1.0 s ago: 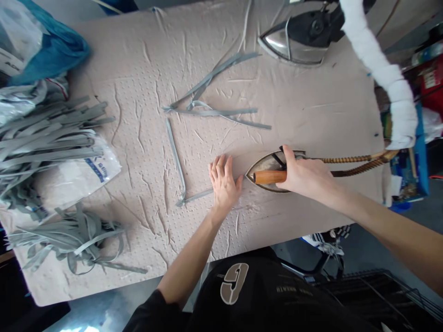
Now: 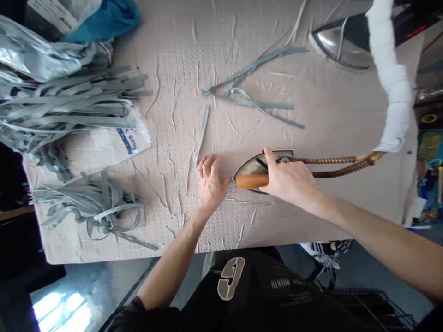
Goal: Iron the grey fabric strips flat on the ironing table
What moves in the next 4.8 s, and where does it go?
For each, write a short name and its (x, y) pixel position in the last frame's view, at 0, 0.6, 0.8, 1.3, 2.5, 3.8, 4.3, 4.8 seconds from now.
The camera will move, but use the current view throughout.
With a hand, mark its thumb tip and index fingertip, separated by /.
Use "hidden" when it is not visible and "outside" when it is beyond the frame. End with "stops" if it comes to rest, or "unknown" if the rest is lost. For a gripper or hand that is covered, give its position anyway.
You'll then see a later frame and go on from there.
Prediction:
iron with wooden handle: (262, 174) (244, 177) (237, 179) (246, 178) (221, 182) (299, 170) (335, 162) (338, 162)
grey fabric strip: (199, 161) (177, 164) (177, 165) (182, 170) (180, 173) (196, 187) (199, 191) (209, 197)
left hand: (225, 178)/(221, 159) (207, 182)/(201, 165) (204, 183)/(199, 172) (203, 184)/(206, 187) (193, 189)/(195, 190) (189, 189)/(188, 190) (191, 187)/(192, 182) (256, 172)/(259, 170)
right hand: (257, 182)/(269, 147) (242, 185)/(247, 151) (235, 187)/(239, 150) (246, 186)/(256, 146) (216, 186)/(223, 157) (299, 174)/(305, 155) (344, 161)/(356, 144) (345, 155)/(386, 133)

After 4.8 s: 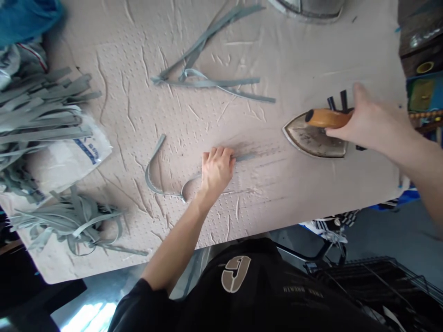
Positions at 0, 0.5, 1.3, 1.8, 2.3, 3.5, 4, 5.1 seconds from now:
iron with wooden handle: (318, 132) (276, 159) (237, 163) (234, 159) (215, 167) (302, 141) (324, 136) (316, 141)
grey fabric strip: (184, 195) (182, 194) (152, 182) (149, 178) (158, 173) (153, 189) hidden (229, 75)
left hand: (233, 160)/(235, 156) (232, 159)/(224, 153) (185, 175)/(185, 175) (174, 183)/(179, 187) (163, 191)/(171, 191) (140, 193)/(147, 188) unknown
right hand: (323, 122)/(365, 88) (278, 157)/(294, 117) (214, 170)/(221, 130) (207, 172)/(213, 127) (191, 180)/(185, 137) (299, 141)/(305, 110) (347, 114)/(344, 107) (345, 115)/(339, 106)

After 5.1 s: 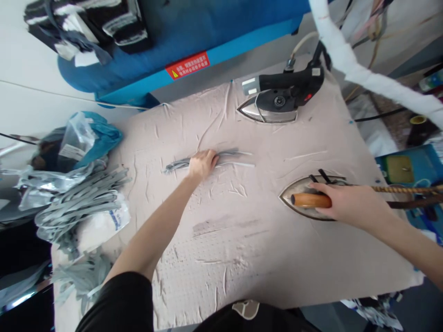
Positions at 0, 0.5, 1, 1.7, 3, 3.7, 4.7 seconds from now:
iron with wooden handle: (313, 197) hidden hidden (318, 177) stops
grey fabric strip: hidden hidden (119, 319) outside (169, 303) (173, 263) (197, 250)
left hand: (216, 156)/(215, 156) (166, 217)/(174, 210) (103, 294)/(108, 286) outside (118, 316)/(123, 308) (138, 261)/(144, 255) (160, 267)/(168, 260)

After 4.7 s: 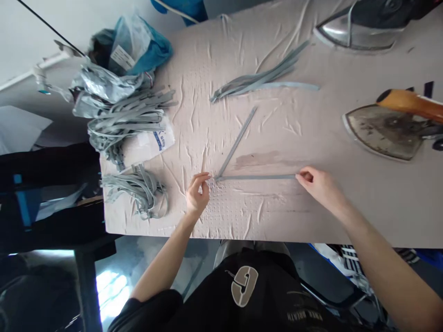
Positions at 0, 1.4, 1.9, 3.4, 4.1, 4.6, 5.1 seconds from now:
iron with wooden handle: (386, 127) (386, 127) (386, 127) (354, 157) (327, 169) (312, 166) (303, 165)
grey fabric strip: (239, 177) (241, 181) (245, 162) (230, 163) (229, 164) (227, 163) (222, 163)
left hand: (204, 183)/(211, 179) (211, 181)/(207, 187) (234, 162)/(235, 154) (281, 181)/(290, 165) (281, 181)/(286, 165) (266, 179)/(272, 165) (256, 178)/(263, 166)
right hand: (299, 176)/(300, 176) (296, 182)/(293, 186) (297, 174)/(289, 163) (361, 152)/(391, 120) (326, 170)/(349, 135) (313, 168)/(335, 130) (301, 168)/(317, 131)

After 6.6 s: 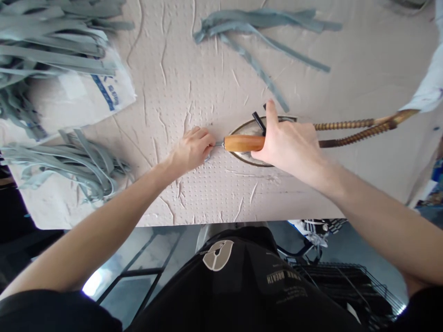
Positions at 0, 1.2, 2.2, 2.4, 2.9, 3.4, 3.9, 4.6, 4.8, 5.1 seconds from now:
iron with wooden handle: (256, 141) (240, 143) (335, 142) (346, 137) (354, 131) (361, 129) stops
grey fabric strip: (217, 145) (207, 150) (220, 146) (220, 147) (217, 149) (230, 142) (222, 129) (199, 157) stops
left hand: (211, 145)/(213, 149) (199, 156)/(204, 159) (191, 156)/(195, 155) (193, 156)/(194, 155) (197, 149)/(198, 144) (221, 147)/(216, 145) (185, 122)/(178, 119) (269, 151)/(271, 145) (269, 149)/(272, 141) (271, 148)/(272, 138)
right hand: (249, 149)/(271, 100) (234, 151)/(244, 104) (340, 146)/(363, 112) (357, 140)/(374, 117) (346, 132)/(356, 114) (220, 159)/(213, 157) (298, 143)/(296, 151) (270, 175)/(263, 160) (270, 173)/(265, 156) (271, 172)/(271, 152)

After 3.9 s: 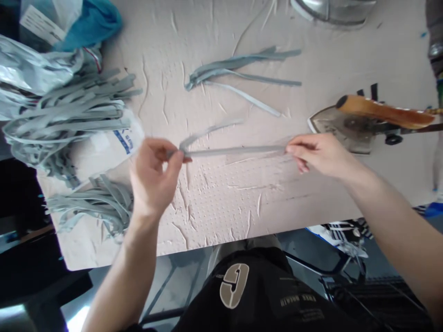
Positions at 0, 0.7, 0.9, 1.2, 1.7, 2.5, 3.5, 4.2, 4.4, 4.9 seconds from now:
iron with wooden handle: (344, 125) (344, 125) (344, 125) (344, 125) (344, 125) (310, 157) (271, 159) (244, 165) (245, 165) (225, 170)
grey fabric strip: (215, 151) (202, 178) (203, 178) (204, 177) (204, 177) (204, 178) (200, 176) (186, 151) (181, 153) (177, 162)
left hand: (183, 152)/(178, 151) (265, 162)/(265, 155) (264, 159)/(265, 151) (266, 158)/(265, 149) (268, 157)/(263, 143) (271, 157)/(262, 138) (235, 166)/(228, 149) (211, 174)/(204, 158) (208, 175)/(199, 159) (198, 180)/(193, 173)
right hand: (284, 150)/(286, 157) (272, 183)/(262, 170) (271, 182)/(263, 167) (272, 180)/(267, 162) (283, 173)/(275, 157) (316, 159)/(335, 123) (276, 164)/(283, 126) (247, 171)/(249, 130) (247, 172)/(250, 130) (226, 176)/(227, 135)

